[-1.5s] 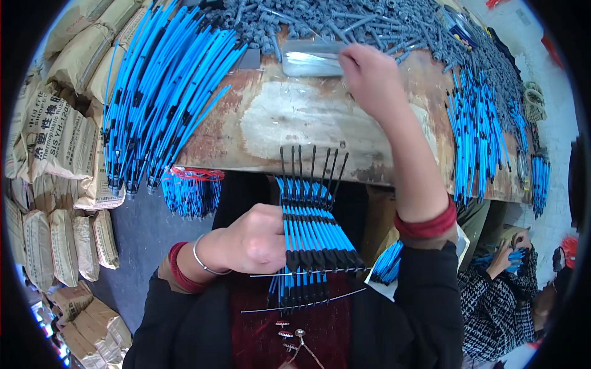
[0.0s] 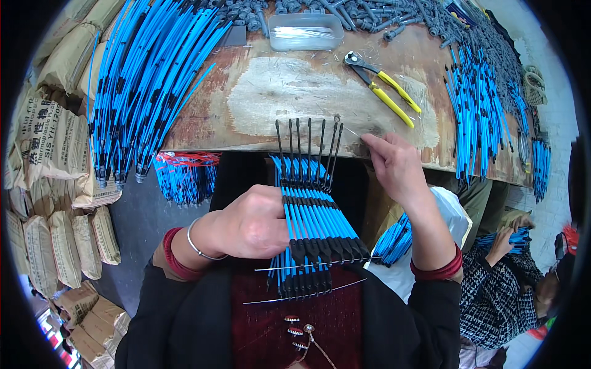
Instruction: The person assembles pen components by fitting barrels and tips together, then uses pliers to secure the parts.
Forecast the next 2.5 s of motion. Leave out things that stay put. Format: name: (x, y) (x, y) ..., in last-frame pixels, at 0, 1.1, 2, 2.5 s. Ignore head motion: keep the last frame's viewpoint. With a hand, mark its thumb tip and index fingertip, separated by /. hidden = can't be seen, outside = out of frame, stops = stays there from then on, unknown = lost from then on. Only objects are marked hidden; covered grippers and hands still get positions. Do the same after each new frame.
bundle of blue and black ribs: (310, 214) (296, 208) (297, 201) (296, 199)
thin metal wire: (354, 134) (341, 119) (333, 115) (332, 119)
left hand: (305, 246)/(324, 226) (295, 238)/(308, 225) (294, 233)/(309, 221) (288, 242)/(308, 217)
right hand: (377, 150)/(368, 138) (362, 127)/(350, 120) (360, 134)/(346, 124) (362, 133)/(347, 124)

